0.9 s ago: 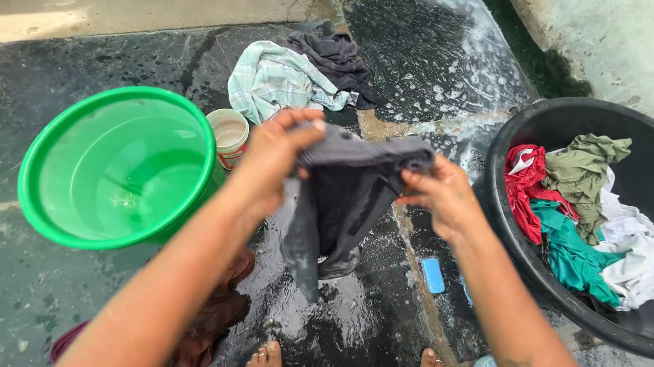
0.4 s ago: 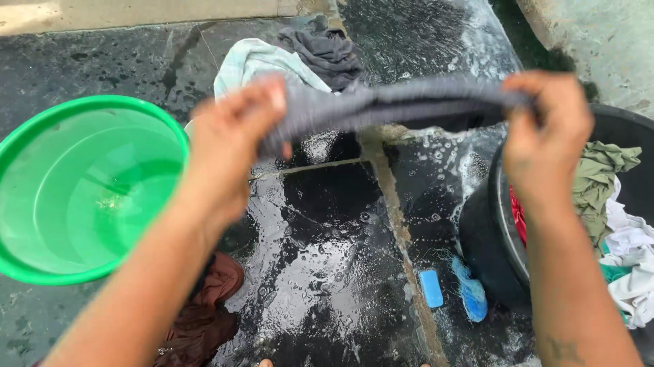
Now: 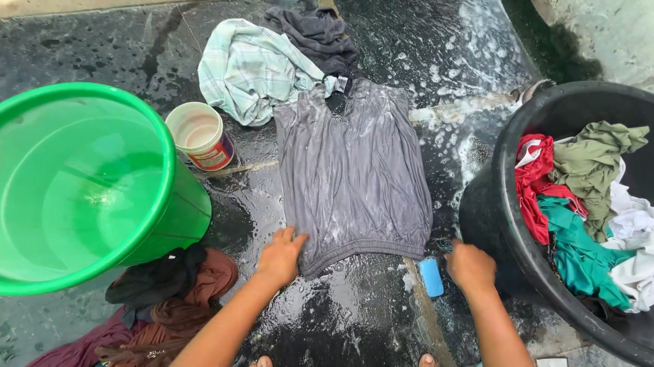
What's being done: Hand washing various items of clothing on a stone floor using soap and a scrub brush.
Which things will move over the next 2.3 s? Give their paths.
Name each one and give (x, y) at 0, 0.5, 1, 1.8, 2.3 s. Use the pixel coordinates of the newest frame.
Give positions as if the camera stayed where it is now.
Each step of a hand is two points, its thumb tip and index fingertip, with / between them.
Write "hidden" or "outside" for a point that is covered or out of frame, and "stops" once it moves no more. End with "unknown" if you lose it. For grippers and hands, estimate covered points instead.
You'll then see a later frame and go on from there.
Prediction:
grey wet garment: (353, 178) (357, 189) (343, 186) (332, 177) (336, 169)
blue mesh scrubber: (469, 281) (469, 264) (443, 225) (277, 114) (258, 133)
left hand: (297, 259)/(306, 234) (348, 293)/(347, 284) (261, 211)/(262, 202) (252, 253)/(237, 238) (252, 252)/(239, 238)
right hand: (445, 257)/(452, 249) (463, 282)/(481, 273) (434, 240)/(451, 237) (283, 132)/(283, 137) (259, 166)/(255, 165)

